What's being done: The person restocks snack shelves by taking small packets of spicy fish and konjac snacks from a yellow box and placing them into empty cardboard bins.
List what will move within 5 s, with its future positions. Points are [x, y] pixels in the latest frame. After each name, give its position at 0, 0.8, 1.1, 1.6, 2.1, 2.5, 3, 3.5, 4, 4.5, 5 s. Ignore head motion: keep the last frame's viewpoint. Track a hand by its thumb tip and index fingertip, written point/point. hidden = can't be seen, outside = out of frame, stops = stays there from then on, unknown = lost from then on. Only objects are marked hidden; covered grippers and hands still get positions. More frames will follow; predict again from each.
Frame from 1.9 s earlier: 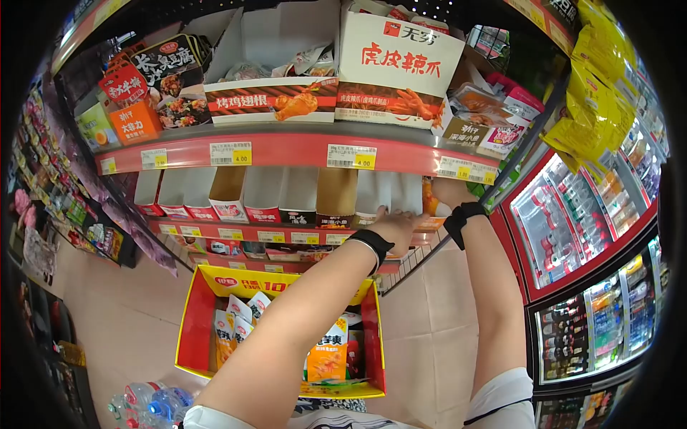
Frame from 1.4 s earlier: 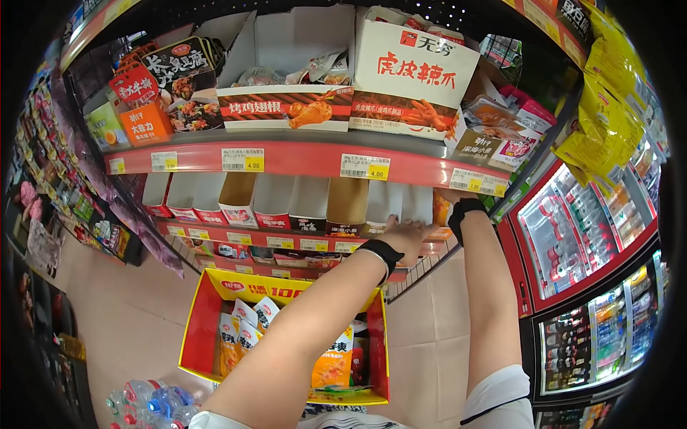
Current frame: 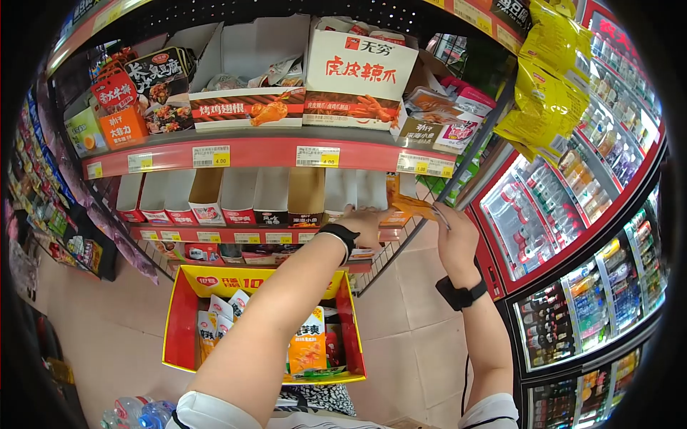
bunch of orange konjac snack packets: [411, 205] [345, 268] [250, 302] [235, 326] [241, 325] [241, 325] hidden hidden hidden hidden hidden
orange konjac snack packet: [419, 210] [366, 303] [331, 323] [286, 348] [291, 351] stops
left hand: [376, 252]/[392, 210] [335, 301]/[338, 297] [236, 323]/[236, 318] [216, 344]/[217, 324] [236, 308]/[244, 277] [365, 247]/[383, 217] [372, 246]/[389, 211] [362, 238]/[384, 211] [365, 240]/[387, 211] [364, 236]/[388, 211] [363, 230]/[388, 209]
right hand: [441, 216]/[438, 203] [394, 288]/[397, 270] [362, 301]/[358, 287] [322, 334]/[302, 311] [368, 280]/[365, 246] [412, 205]/[410, 184] [383, 171]/[382, 167] [381, 175]/[383, 169] [380, 177]/[379, 173] [384, 177]/[382, 172] [384, 181]/[384, 177]

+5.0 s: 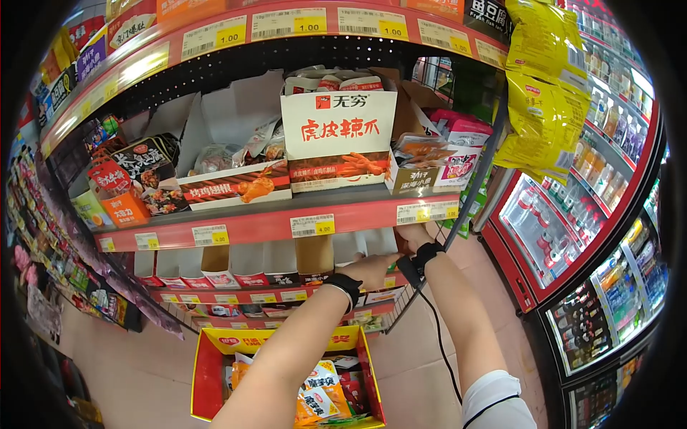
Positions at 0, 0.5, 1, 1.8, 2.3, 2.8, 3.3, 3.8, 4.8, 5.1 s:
left hand: [375, 280]/[399, 254] [376, 278]/[400, 253] [389, 279]/[403, 259] [397, 279]/[399, 255] [392, 280]/[399, 257] [390, 282]/[404, 258] [392, 286]/[404, 259] [394, 289]/[403, 258] [392, 249]/[393, 219] [387, 251]/[386, 221]

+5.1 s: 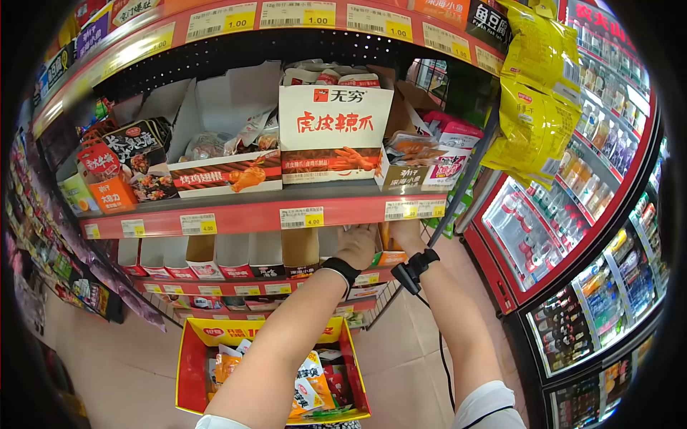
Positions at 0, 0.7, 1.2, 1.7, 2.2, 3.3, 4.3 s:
yellow and red cardboard box: [272, 370] [272, 370] [272, 370] [272, 370] [272, 370] [257, 389] [254, 379]
bunch of orange konjac snack packets: hidden [386, 228] [379, 255] [307, 315] [252, 387] [212, 387] [212, 387]
orange konjac snack packet: hidden hidden [392, 296] [362, 351] [311, 386] [280, 396] [280, 396]
left hand: [372, 247]/[372, 217] [380, 251]/[363, 221] [373, 276]/[369, 262] [274, 352]/[283, 334] [215, 392]/[221, 361] outside [146, 398]/[154, 377]
right hand: [388, 213]/[388, 209] [411, 209]/[407, 207] [390, 250]/[386, 256] [356, 317]/[345, 309] [289, 401]/[283, 367] [337, 401]/[329, 363] [325, 392]/[322, 357]

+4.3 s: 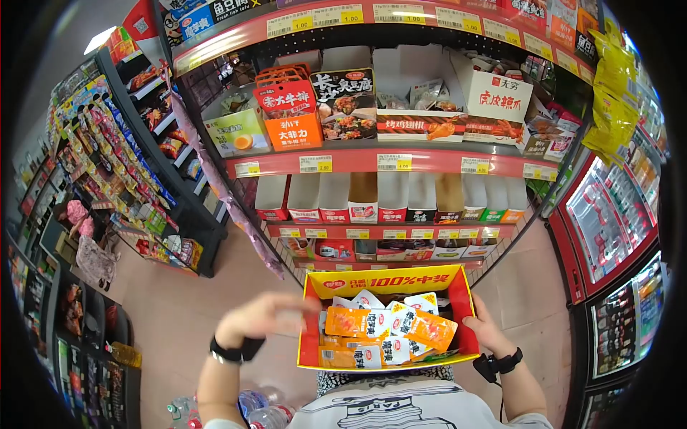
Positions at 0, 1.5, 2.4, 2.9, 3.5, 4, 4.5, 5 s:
orange konjac snack packet: [423, 327] [423, 327] [423, 327] [423, 324] [388, 315] [361, 328] [355, 323] [355, 323]
bunch of green konjac snack packets: hidden hidden hidden hidden hidden hidden [422, 323] [363, 294]
left hand: [306, 329]/[316, 308] [293, 241]/[292, 218] [292, 282]/[296, 265] [313, 313]/[319, 296] [319, 315]/[325, 297] [325, 318]/[330, 298] [330, 311]/[338, 290] [351, 325]/[357, 279]
right hand: [464, 321]/[464, 290] [471, 221]/[468, 206] [440, 223]/[434, 204] [421, 316]/[420, 305] [376, 301]/[374, 292] [391, 315]/[390, 309] [422, 310]/[416, 308] [386, 276]/[386, 268]

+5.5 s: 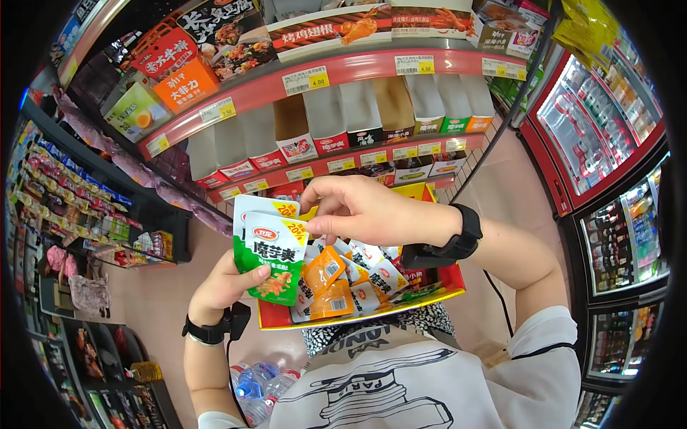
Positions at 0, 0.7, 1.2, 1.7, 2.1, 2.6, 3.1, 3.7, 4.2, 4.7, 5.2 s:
bunch of green konjac snack packets: [269, 250] [273, 235] [268, 249] [268, 251] [264, 250] [267, 257] [280, 213] [362, 152] [452, 130] [464, 98] [465, 90]
left hand: [270, 269]/[278, 246] [289, 274]/[294, 244] [276, 276]/[282, 257] [278, 272]/[284, 256] [275, 266]/[280, 260] [277, 279]/[284, 268] [267, 250]/[278, 245] [328, 199]/[325, 185] [368, 218]/[373, 178] [293, 238]/[293, 222] [286, 246]/[288, 232]
right hand: [311, 229]/[307, 213] [298, 213]/[302, 217] [417, 270]/[409, 261] [384, 227]/[384, 227] [381, 218]/[379, 219] [288, 231]/[281, 216] [298, 185]/[297, 186] [355, 150]/[356, 141] [450, 121]/[449, 114] [459, 87]/[480, 89] [451, 90]/[484, 77]

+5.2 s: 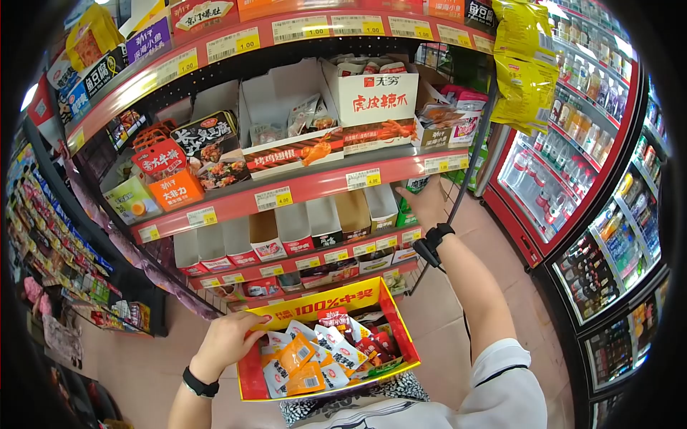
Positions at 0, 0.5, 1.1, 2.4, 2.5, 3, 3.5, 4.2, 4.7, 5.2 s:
bunch of green konjac snack packets: [414, 187] [415, 202] [411, 207] stops
red spicy fish snack packets: [335, 321] [335, 321] [335, 321] [270, 333] [268, 335] [272, 332] [284, 331] [252, 316] [256, 320] [260, 320]
left hand: [262, 334]/[263, 323] [261, 336]/[263, 324] [260, 348]/[261, 333] [271, 346]/[271, 321] [267, 342]/[275, 328] [271, 336]/[276, 324] [281, 336]/[287, 321] [251, 318]/[253, 305] [255, 321]/[258, 309] [258, 318]/[257, 299]
right hand: [401, 189]/[430, 171] [400, 207]/[429, 197] [392, 247]/[391, 231] [270, 316]/[279, 311] [268, 318]/[275, 316] [357, 345]/[357, 342] [300, 307]/[302, 301] [361, 327]/[360, 325] [345, 330]/[339, 334] [318, 339]/[287, 326]

